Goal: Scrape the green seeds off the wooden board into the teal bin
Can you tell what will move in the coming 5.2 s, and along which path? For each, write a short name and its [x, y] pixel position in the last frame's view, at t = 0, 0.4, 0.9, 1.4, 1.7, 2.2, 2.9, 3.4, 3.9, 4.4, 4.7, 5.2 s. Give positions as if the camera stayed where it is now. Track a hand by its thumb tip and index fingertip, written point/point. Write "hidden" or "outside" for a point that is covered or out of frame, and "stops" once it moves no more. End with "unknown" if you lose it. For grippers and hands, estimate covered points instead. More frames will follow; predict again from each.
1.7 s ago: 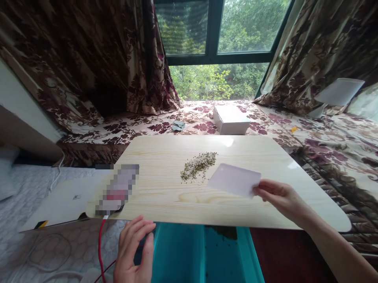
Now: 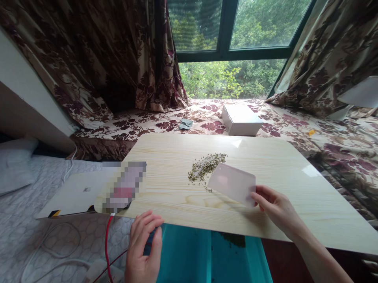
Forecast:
white plastic scraper: [233, 184] [238, 189] [235, 192] [243, 192] [241, 196] [238, 192] [234, 192] [235, 191] [231, 189] [237, 183] [199, 184] [175, 197]
left hand: [158, 228]/[164, 223] [158, 228]/[164, 223] [158, 230]/[164, 224] [158, 229]/[164, 224] [159, 230]/[165, 224] [158, 230]/[164, 225] [157, 231]/[164, 225] [157, 231]/[163, 224] [156, 231]/[163, 224] [156, 230]/[162, 225] [152, 235]/[158, 229] [139, 244]/[145, 236]
right hand: [251, 191]/[248, 189] [256, 196]/[254, 196] [254, 198]/[251, 197] [262, 201]/[257, 198] [261, 205]/[257, 202] [257, 202]/[253, 199] [254, 201]/[249, 197] [255, 202]/[252, 200] [250, 199]/[248, 197] [253, 194]/[252, 191] [219, 181]/[219, 183] [194, 183]/[190, 182]

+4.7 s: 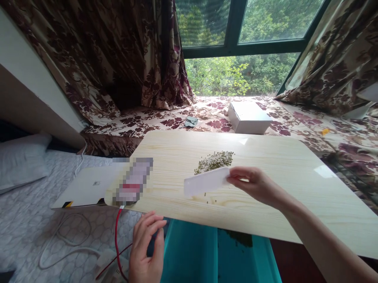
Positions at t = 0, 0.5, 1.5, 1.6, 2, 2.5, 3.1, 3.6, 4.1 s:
white plastic scraper: [207, 182] [182, 194] [232, 255] [232, 226] [278, 186] [275, 228] [259, 185] [239, 205] hidden
left hand: [160, 229]/[166, 224] [148, 238]/[154, 230] [162, 238]/[169, 232] [163, 236]/[170, 231] [163, 230]/[170, 225] [166, 227]/[173, 223] [163, 226]/[169, 221] [161, 227]/[168, 222] [160, 227]/[167, 223]
right hand: [227, 179]/[227, 182] [201, 181]/[197, 180] [253, 228]/[248, 232] [258, 217]/[254, 219] [301, 203]/[300, 198] [309, 242]/[304, 231] [276, 195]/[276, 193] [260, 214]/[256, 210] unknown

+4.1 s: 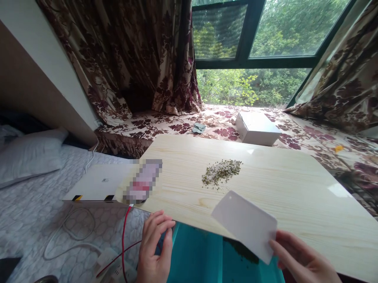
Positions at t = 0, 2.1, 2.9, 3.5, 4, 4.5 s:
white plastic scraper: hidden [249, 206] [256, 179] [268, 191] [265, 194] [276, 199]

